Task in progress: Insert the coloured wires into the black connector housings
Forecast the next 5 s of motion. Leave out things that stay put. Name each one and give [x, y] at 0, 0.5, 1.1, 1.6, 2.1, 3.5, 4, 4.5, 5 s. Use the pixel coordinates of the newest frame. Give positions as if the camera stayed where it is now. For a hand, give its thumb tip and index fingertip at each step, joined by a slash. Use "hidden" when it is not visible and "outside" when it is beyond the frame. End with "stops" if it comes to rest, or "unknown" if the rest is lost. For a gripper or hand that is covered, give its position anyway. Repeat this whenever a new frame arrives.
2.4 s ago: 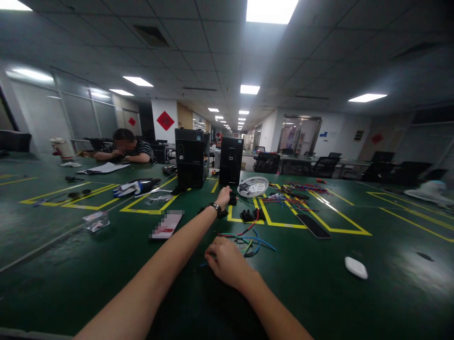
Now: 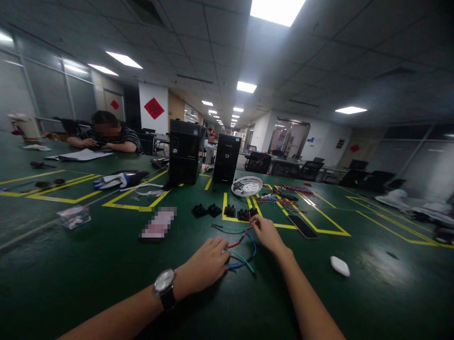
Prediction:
black connector housing: [243, 214] [243, 214] [243, 207] [204, 229] [205, 228] [197, 222] [194, 217] [197, 219] [238, 215]
yellow wire: hidden [244, 260] [249, 291] [242, 294] stops
short blue wire: hidden hidden hidden [209, 237] [217, 229] [210, 236] [213, 222] [214, 249] [214, 249]
long blue wire: [253, 249] [255, 260] [246, 303] stops
blue wire: hidden hidden [233, 310] [220, 292] stops
left hand: [227, 267]/[230, 258] [230, 272]/[237, 275] [234, 290]/[240, 281] [200, 211]/[212, 217] [202, 214]/[211, 214] [212, 222]/[205, 214] [203, 211]/[196, 204] [191, 205]/[194, 207] [221, 237]/[225, 234]
right hand: [253, 222]/[251, 222] [252, 223]/[250, 222] [244, 214]/[242, 201] [203, 243]/[199, 219] [223, 223]/[220, 222] [212, 238]/[206, 230] [221, 228]/[217, 235] [215, 240]/[218, 218] [240, 222]/[239, 209]

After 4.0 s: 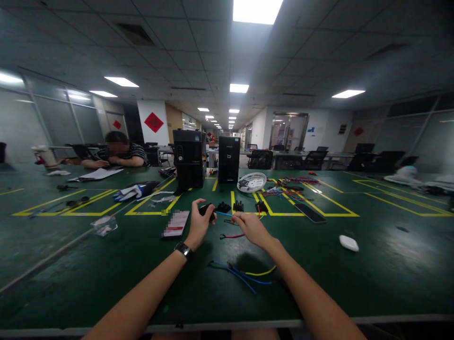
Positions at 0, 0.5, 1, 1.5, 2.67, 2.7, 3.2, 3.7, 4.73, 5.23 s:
black connector housing: [238, 207] [238, 207] [238, 207] [238, 207] [222, 215] [223, 216] [223, 214] [224, 219] [213, 216] [210, 220]
black connector housing: [206, 211] [208, 214] [250, 208] [237, 206] stops
yellow wire: [261, 273] [261, 273] [261, 273] [261, 273] [248, 275] [248, 273] [224, 215] [225, 219] [220, 223] [218, 226]
short blue wire: [223, 214] [228, 236] stops
left hand: [214, 206]/[207, 201] [202, 203]/[205, 205] [233, 226]/[235, 224] [232, 230]/[237, 231] [203, 204]/[213, 206] [204, 204]/[214, 206] [208, 206]/[216, 208] [211, 208]/[219, 209] [220, 215]/[218, 209] [204, 206]/[211, 206]
right hand: [232, 219]/[229, 226] [228, 231]/[228, 211] [249, 215]/[246, 203] [262, 208]/[258, 200] [257, 270]/[252, 270] [258, 270]/[253, 271] [229, 217]/[227, 216] [229, 220]/[224, 218] [222, 228]/[216, 222] [222, 229]/[219, 235]

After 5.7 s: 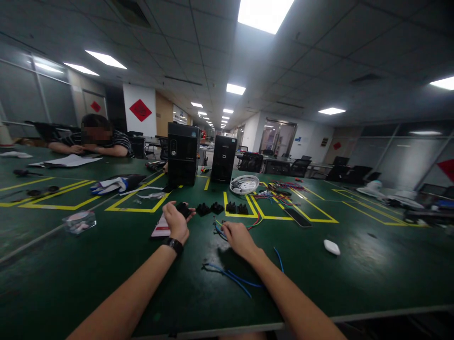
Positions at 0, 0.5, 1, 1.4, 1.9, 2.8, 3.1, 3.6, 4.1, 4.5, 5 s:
black connector housing: [203, 210] [203, 210] [203, 210] [211, 206] [208, 210] [213, 217] [214, 217] [208, 216] [204, 214] [202, 214] [174, 210]
black connector housing: [213, 217] [220, 213] [251, 207] [248, 208] [248, 208] hidden hidden hidden hidden hidden hidden
yellow wire: [219, 228] [213, 238] stops
long blue wire: [253, 284] [253, 284] [253, 284] [253, 284] [234, 262] [219, 234] [219, 232] [218, 225] [217, 229] [211, 227] [203, 238]
right hand: [220, 228]/[218, 234] [227, 221]/[222, 205] [255, 208]/[250, 201] [237, 222]/[235, 222] [240, 265]/[236, 266] [220, 221]/[218, 218] [221, 223]/[216, 221] [221, 228]/[217, 220] [217, 233]/[213, 226] [215, 232]/[210, 233] [214, 239]/[211, 237]

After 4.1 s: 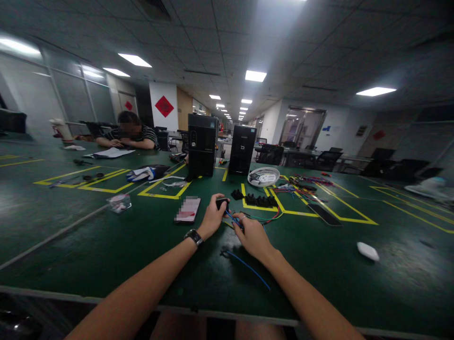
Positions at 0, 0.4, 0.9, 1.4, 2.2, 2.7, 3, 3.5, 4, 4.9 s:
black connector housing: [223, 205] [221, 205] [195, 199] [223, 205] stops
black connector housing: [237, 195] [237, 195] [237, 195] [237, 195] [235, 185] [211, 193] [228, 199] [244, 207] stops
long blue wire: [236, 220] [230, 218] [225, 228] [241, 225] [253, 236] stops
blue wire: [250, 268] [250, 268] [250, 268] [250, 268] [250, 268] [251, 268] [252, 243] [253, 233] stops
left hand: [227, 201]/[224, 196] [216, 194]/[214, 187] [186, 189]/[192, 187] [219, 190]/[219, 193] [222, 190]/[223, 185] [209, 182]/[205, 184] [220, 186]/[229, 189] [242, 196]/[249, 195] [243, 197]/[248, 196] [247, 202]/[250, 199]
right hand: [235, 223]/[231, 217] [233, 223]/[228, 223] [232, 230]/[230, 227] [245, 215]/[245, 214] [236, 190]/[237, 185] [227, 248]/[226, 238] [235, 230]/[234, 233] [250, 209]/[250, 213] [250, 209]/[250, 214] [248, 211]/[252, 220]

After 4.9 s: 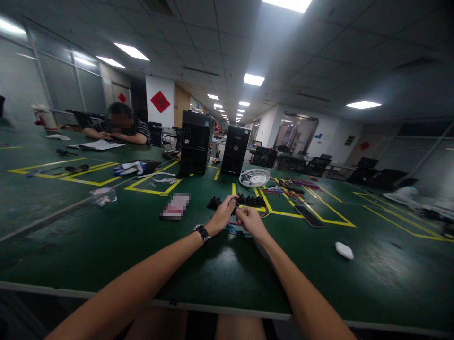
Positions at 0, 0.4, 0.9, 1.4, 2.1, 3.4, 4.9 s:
black connector housing: [233, 205] [228, 197] [221, 195] [232, 194] [238, 192] hidden hidden
blue wire: [241, 230] [237, 228] [228, 232] stops
red wire: [235, 222] [235, 222] [235, 222] [235, 222] [235, 222] [240, 230] [243, 228]
left hand: [235, 200]/[239, 198] [227, 190]/[230, 185] [210, 184]/[215, 185] [222, 195]/[222, 189] [217, 199]/[223, 194] [224, 197]/[230, 191] [232, 205]/[236, 193]
right hand: [236, 209]/[239, 218] [235, 203]/[233, 206] [234, 212]/[231, 210] [232, 201]/[231, 190] [243, 197]/[238, 184] [237, 204]/[238, 206] [235, 204]/[242, 209]

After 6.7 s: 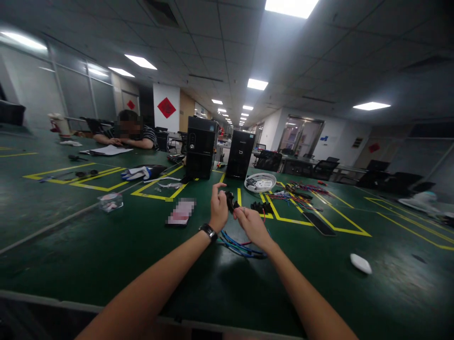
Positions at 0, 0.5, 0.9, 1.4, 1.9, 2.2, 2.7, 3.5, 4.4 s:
black connector housing: hidden [229, 203] [210, 197] [234, 216] [244, 208] [249, 210] [263, 202] [245, 211] [245, 211]
red wire: [247, 243] [262, 229] [249, 248] hidden hidden hidden [241, 242] stops
green wire: hidden hidden hidden hidden [259, 239] [269, 255] [250, 218] [240, 219] [249, 208]
right hand: [233, 211]/[231, 222] [233, 211]/[231, 222] [240, 213]/[237, 224] [233, 224]/[232, 203] [247, 212]/[242, 199] [257, 211]/[251, 199] [263, 207]/[265, 194] [245, 220]/[246, 201] [252, 214]/[251, 216]

